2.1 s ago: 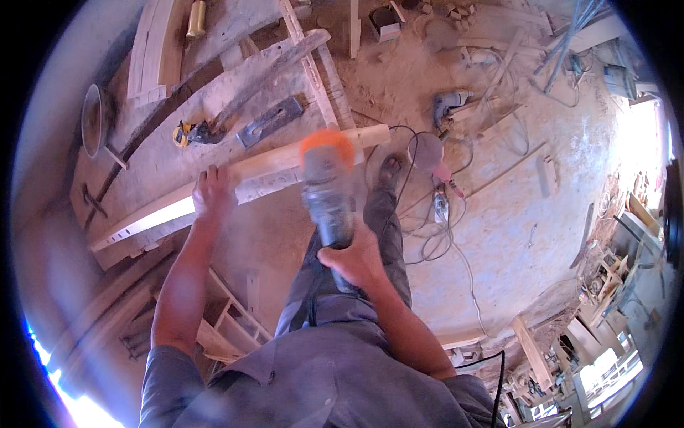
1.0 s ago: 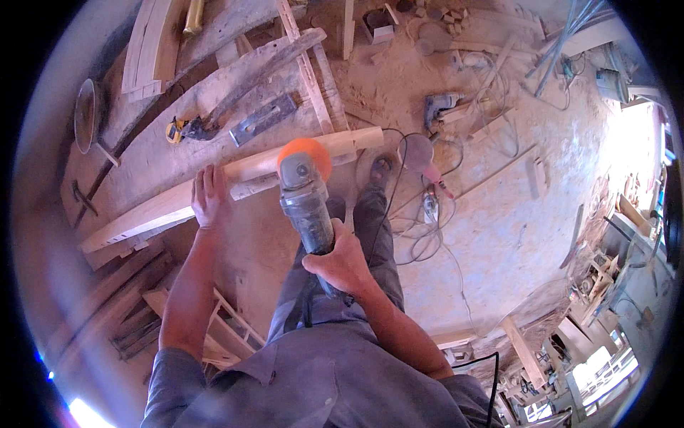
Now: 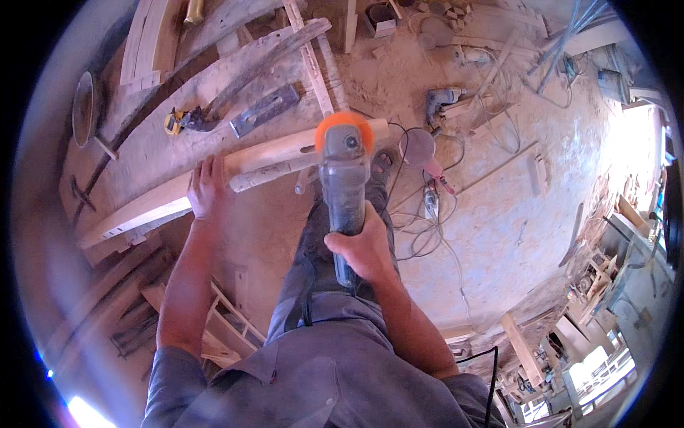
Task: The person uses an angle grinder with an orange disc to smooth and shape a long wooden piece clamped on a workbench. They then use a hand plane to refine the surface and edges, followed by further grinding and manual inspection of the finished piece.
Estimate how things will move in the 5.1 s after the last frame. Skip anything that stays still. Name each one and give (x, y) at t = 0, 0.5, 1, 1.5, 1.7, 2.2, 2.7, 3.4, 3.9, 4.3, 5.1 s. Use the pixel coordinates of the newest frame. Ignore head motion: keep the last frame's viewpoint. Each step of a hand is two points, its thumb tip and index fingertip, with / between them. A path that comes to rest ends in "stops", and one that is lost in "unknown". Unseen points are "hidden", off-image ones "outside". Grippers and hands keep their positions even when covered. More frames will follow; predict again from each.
angle grinder with orange disc: (344, 187) (332, 184) (334, 183) (319, 180) (334, 179) (363, 176) (317, 188) (305, 191) (305, 191) (292, 194) (294, 198)
long shaped wooden piece with slots: (235, 164) (231, 157) (231, 152) (230, 152) (232, 149) (224, 154) (217, 159) (194, 162) (193, 162) (194, 165) (200, 173)
left hand: (220, 180)/(219, 156) (217, 169)/(218, 153) (221, 170)/(215, 146) (223, 174)/(215, 147) (222, 172)/(215, 148) (225, 170)/(219, 146) (231, 172)/(223, 144) (194, 184)/(182, 162) (196, 184)/(184, 157) (195, 184)/(182, 160) (198, 182)/(184, 169)
right hand: (331, 236)/(343, 214) (320, 235)/(332, 213) (325, 234)/(336, 209) (315, 230)/(327, 205) (326, 228)/(335, 203) (339, 223)/(350, 201) (313, 237)/(325, 213) (298, 241)/(309, 219) (298, 243)/(307, 221) (288, 242)/(299, 223) (282, 244)/(292, 225)

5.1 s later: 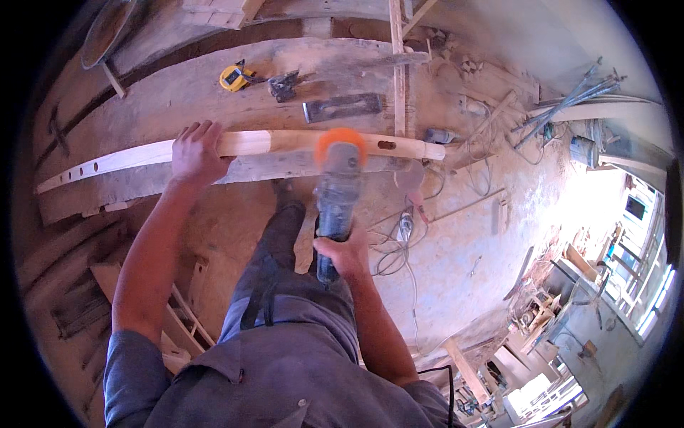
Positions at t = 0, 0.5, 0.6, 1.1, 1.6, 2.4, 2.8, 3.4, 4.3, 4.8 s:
angle grinder with orange disc: (338, 196) (337, 198) (342, 198) (344, 197) (345, 202) (413, 212) (352, 203) (376, 207) (340, 203) (354, 201)
long shaped wooden piece with slots: (235, 143) (233, 153) (232, 155) (235, 160) (238, 164) (240, 161) (234, 160) (228, 150) (233, 139) (231, 145)
left hand: (228, 154)/(220, 133) (217, 159)/(218, 143) (215, 160)/(218, 145) (215, 171)/(219, 150) (214, 174)/(220, 154) (212, 171)/(219, 150) (207, 168)/(219, 144) (216, 167)/(217, 137) (222, 160)/(223, 130) (222, 168)/(219, 136)
right hand: (318, 239)/(327, 223) (317, 244)/(326, 229) (323, 243)/(334, 228) (326, 243)/(336, 226) (330, 248)/(336, 235) (390, 244)/(392, 234) (336, 245)/(343, 228) (355, 243)/(363, 230) (326, 246)/(335, 229) (336, 239)/(343, 227)

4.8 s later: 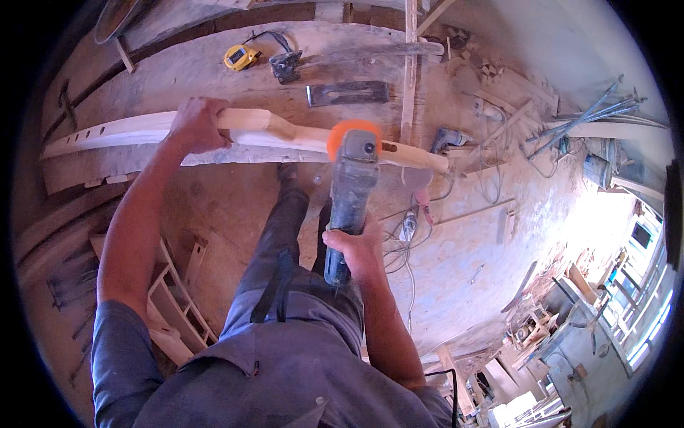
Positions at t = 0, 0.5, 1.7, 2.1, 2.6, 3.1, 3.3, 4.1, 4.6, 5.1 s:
angle grinder with orange disc: (352, 193) (343, 191) (393, 209) (333, 197) (401, 215) (415, 221) (368, 209) (404, 215) (412, 214) (367, 203)
long shaped wooden piece with slots: (233, 125) (234, 134) (236, 139) (234, 137) (234, 136) (231, 140) (230, 140) (230, 133) (232, 125) (234, 125)
right hand: (328, 230)/(338, 219) (322, 230)/(333, 220) (363, 244)/(372, 232) (316, 242)/(328, 225) (370, 250)/(376, 237) (385, 250)/(391, 237) (347, 253)/(357, 235) (371, 251)/(379, 235) (381, 247)/(386, 234) (341, 247)/(351, 232)

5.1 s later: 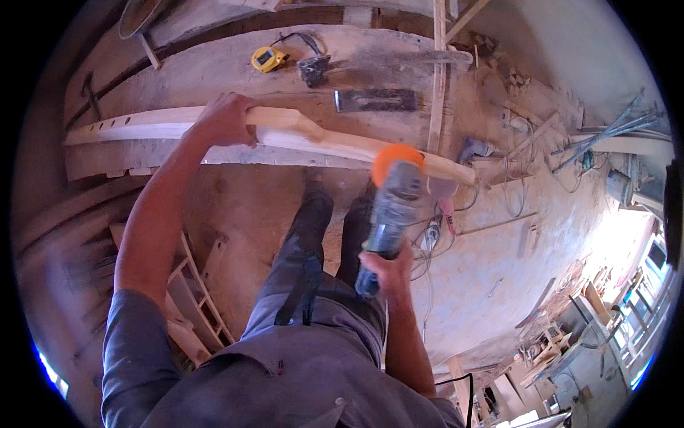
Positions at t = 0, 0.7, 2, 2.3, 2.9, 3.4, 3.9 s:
angle grinder with orange disc: (392, 212) (391, 215) (381, 211) (399, 213) (403, 220) (409, 216) (426, 205)
long shaped wooden piece with slots: (262, 125) (262, 133) (269, 144) (267, 144) (267, 151) (273, 131) (272, 132)
left hand: (250, 142)/(249, 114) (256, 146)/(253, 121) (242, 149)/(250, 127) (239, 150)/(249, 127) (237, 158)/(254, 131) (244, 140)/(258, 112) (240, 139)/(256, 110)
right hand: (363, 254)/(374, 239) (355, 253)/(367, 237) (354, 255)/(363, 240) (368, 254)/(377, 238) (375, 263)/(387, 245) (378, 260)/(388, 243) (388, 243)/(396, 230)

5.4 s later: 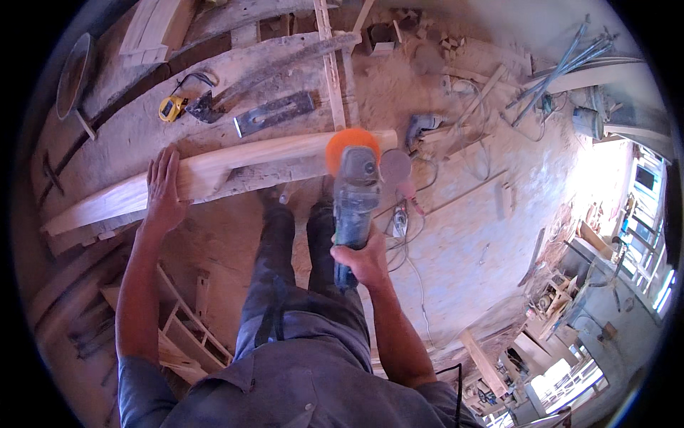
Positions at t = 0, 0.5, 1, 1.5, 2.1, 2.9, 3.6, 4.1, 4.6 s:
angle grinder with orange disc: (355, 199) (349, 198) (353, 204) (381, 203) (370, 196) (359, 193) (410, 208) (402, 216) (406, 192)
left hand: (184, 193)/(177, 150) (192, 194)/(181, 149) (193, 195)/(184, 155) (196, 201)/(186, 158) (199, 201)/(187, 158) (199, 202)/(187, 159) (195, 198)/(182, 158) (188, 196)/(181, 154) (187, 196)/(182, 152)
right hand: (330, 249)/(338, 229) (326, 252)/(336, 231) (325, 255)/(336, 235) (350, 250)/(359, 234) (346, 241)/(354, 224) (340, 239)/(345, 226) (375, 253)/(382, 233) (373, 258)/(382, 237) (378, 235)/(387, 211)

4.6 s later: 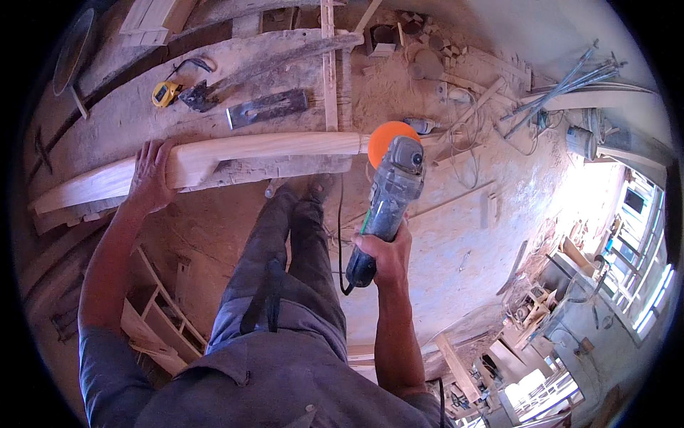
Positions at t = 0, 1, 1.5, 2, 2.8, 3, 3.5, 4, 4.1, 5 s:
angle grinder with orange disc: (391, 197) (384, 196) (386, 194) (389, 191) (389, 186) (389, 201) (403, 206) (401, 210) (399, 209) (400, 191)
long shaped wooden piece with slots: (190, 163) (188, 161) (189, 160) (188, 158) (184, 152) (183, 153) (184, 154) (183, 138) stops
left hand: (173, 184)/(171, 139) (163, 184)/(170, 142) (161, 182)/(170, 142) (158, 186)/(170, 138) (146, 191)/(171, 130) (145, 189)/(172, 131) (144, 190)/(173, 141) (170, 165)/(171, 119) (175, 160)/(171, 115) (178, 156)/(170, 120)
right hand: (360, 238)/(371, 214) (358, 238)/(368, 212) (359, 235)/(370, 214) (361, 234)/(371, 211) (362, 228)/(370, 208) (366, 243)/(373, 221) (374, 244)/(381, 220) (375, 247)/(378, 226) (374, 247)/(378, 225) (374, 231)/(378, 203)

